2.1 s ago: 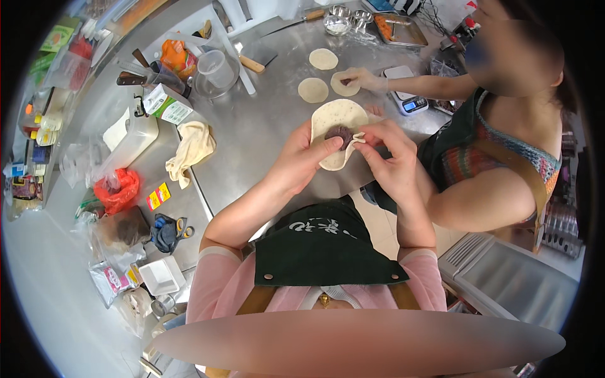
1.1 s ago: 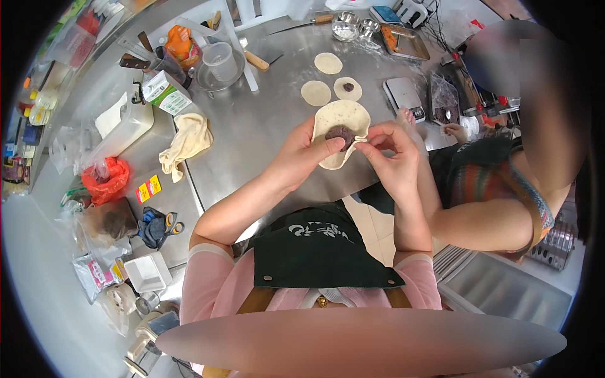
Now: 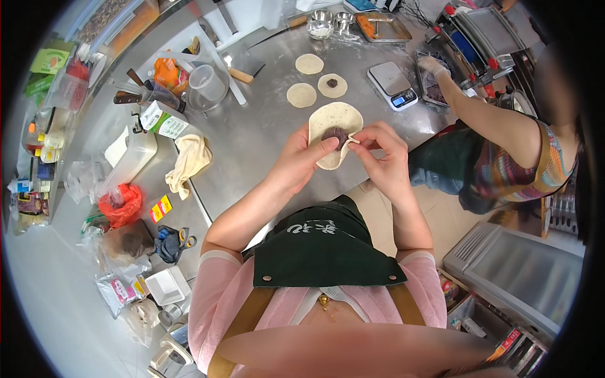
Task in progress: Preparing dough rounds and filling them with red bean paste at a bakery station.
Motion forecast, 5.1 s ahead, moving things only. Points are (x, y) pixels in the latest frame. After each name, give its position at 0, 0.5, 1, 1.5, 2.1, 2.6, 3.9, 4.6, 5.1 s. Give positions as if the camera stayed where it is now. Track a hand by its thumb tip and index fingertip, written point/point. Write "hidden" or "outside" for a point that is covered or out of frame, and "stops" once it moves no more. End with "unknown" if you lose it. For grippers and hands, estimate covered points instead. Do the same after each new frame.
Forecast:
dough wrapper with red bean paste: (335, 133) (333, 131) (344, 113) (360, 90) (360, 88) (362, 90) (367, 96) (373, 98) (376, 98)
left hand: (337, 140)/(341, 121) (332, 133)/(339, 119) (341, 109)/(349, 102) (361, 92)/(359, 83) (360, 94)/(356, 81) (362, 94)/(359, 83) (366, 92)/(365, 87) (369, 96)/(372, 89) (374, 104)/(374, 91)
right hand: (355, 145)/(358, 138) (355, 147)/(361, 138) (366, 132)/(370, 124) (373, 101)/(375, 95) (377, 97)/(378, 92) (379, 99)/(380, 95) (381, 105)/(384, 101) (386, 107)/(388, 102) (389, 107)/(392, 102)

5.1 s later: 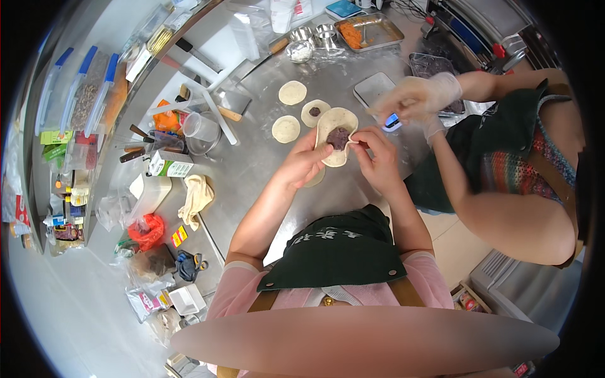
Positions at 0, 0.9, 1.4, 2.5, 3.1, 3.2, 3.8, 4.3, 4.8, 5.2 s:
dough wrapper with red bean paste: (337, 136) (333, 137) (323, 148) (312, 150) (294, 144) (296, 143) (301, 165) (304, 166) stops
left hand: (334, 145)/(339, 125) (305, 123)/(333, 118) (336, 179)/(317, 128) (318, 179)/(295, 122) (263, 136)/(290, 117) (267, 133)/(289, 114) (284, 138)/(308, 124) (278, 148)/(300, 131) (278, 145)/(307, 135) (277, 147)/(304, 136)
right hand: (353, 144)/(355, 139) (352, 145)/(353, 140) (345, 149)/(345, 142) (337, 145)/(337, 136) (313, 156)/(313, 150) (317, 155)/(316, 150) (326, 166)/(324, 160) (329, 169)/(330, 163) (331, 173)/(331, 166) (328, 173)/(333, 161)

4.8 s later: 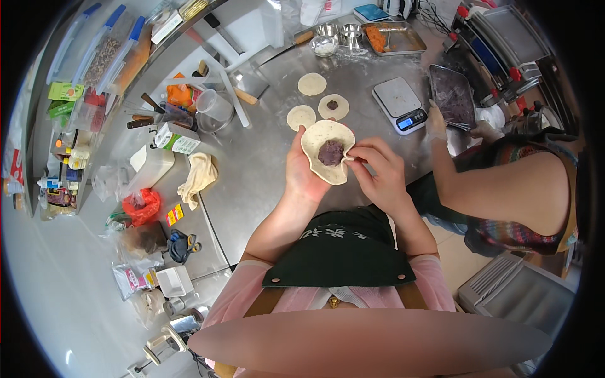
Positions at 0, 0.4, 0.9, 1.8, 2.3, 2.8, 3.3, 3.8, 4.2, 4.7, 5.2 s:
dough wrapper with red bean paste: (328, 151) (327, 152) (328, 155) (334, 148) (335, 153) (334, 160) (333, 146) (335, 138) (339, 147) (315, 126) (307, 126)
left hand: (300, 126)/(331, 120) (299, 128)/(328, 121) (300, 128)/(334, 122) (297, 125)/(336, 120) (299, 121)/(344, 128) (304, 119)/(349, 137) (294, 119)/(341, 134) (308, 129)/(334, 125) (318, 135)/(338, 130) (295, 131)/(316, 117) (291, 132)/(302, 114)
right hand: (351, 159)/(354, 152) (349, 159)/(355, 147) (348, 163)/(353, 144) (353, 156)/(355, 144) (357, 159)/(355, 143) (355, 164)/(356, 148) (353, 158)/(357, 147) (354, 152)/(358, 139) (363, 146)/(363, 141) (360, 132)/(363, 128) (335, 141)/(341, 132)

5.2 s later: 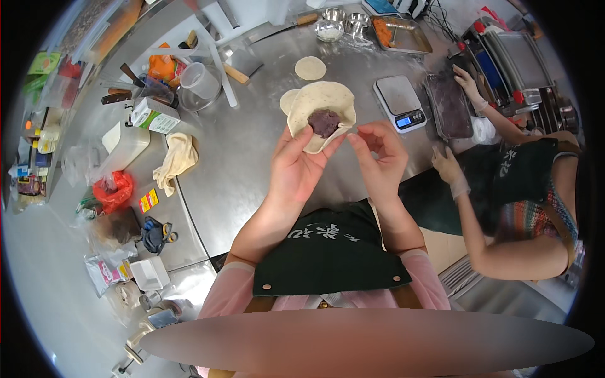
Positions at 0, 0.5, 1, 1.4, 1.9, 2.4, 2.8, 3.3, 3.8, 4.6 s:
dough wrapper with red bean paste: (322, 117) (316, 119) (318, 123) (319, 126) (330, 127) (336, 133) (335, 134) (333, 134) stops
left hand: (305, 123)/(317, 103) (299, 127)/(305, 105) (296, 127)/(312, 108) (296, 131)/(313, 109) (304, 129)/(323, 110) (312, 131)/(329, 113) (311, 131)/(326, 116) unknown
right hand: (351, 137)/(358, 130) (328, 147)/(339, 144) (342, 145)/(351, 136) (342, 145)/(347, 136) (350, 149)/(358, 141) (354, 152)/(359, 144) (355, 152)/(359, 146) (352, 150)/(359, 145) (355, 151)/(359, 145) (353, 156)/(362, 132)

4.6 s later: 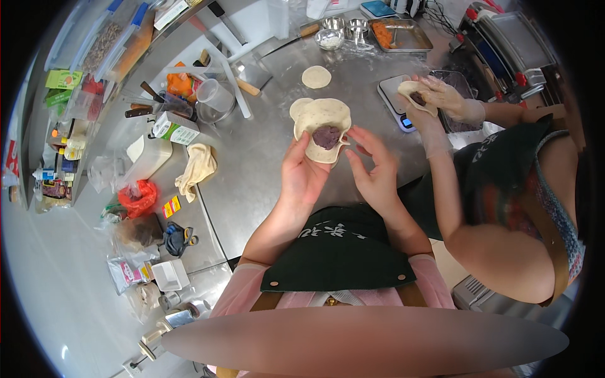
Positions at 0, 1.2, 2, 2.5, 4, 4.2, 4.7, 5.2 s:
left hand: (302, 132)/(319, 116) (301, 129)/(321, 114) (305, 127)/(325, 113) (307, 125)/(324, 115) (318, 132)/(327, 120) stops

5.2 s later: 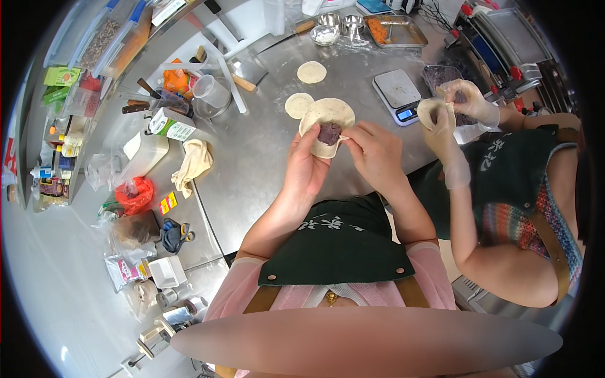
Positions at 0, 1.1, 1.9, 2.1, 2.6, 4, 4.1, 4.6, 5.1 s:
left hand: (314, 124)/(321, 113) (314, 124)/(319, 113) (314, 124)/(321, 113) (314, 124)/(321, 111) (314, 123)/(321, 111) (328, 130)/(322, 115) stops

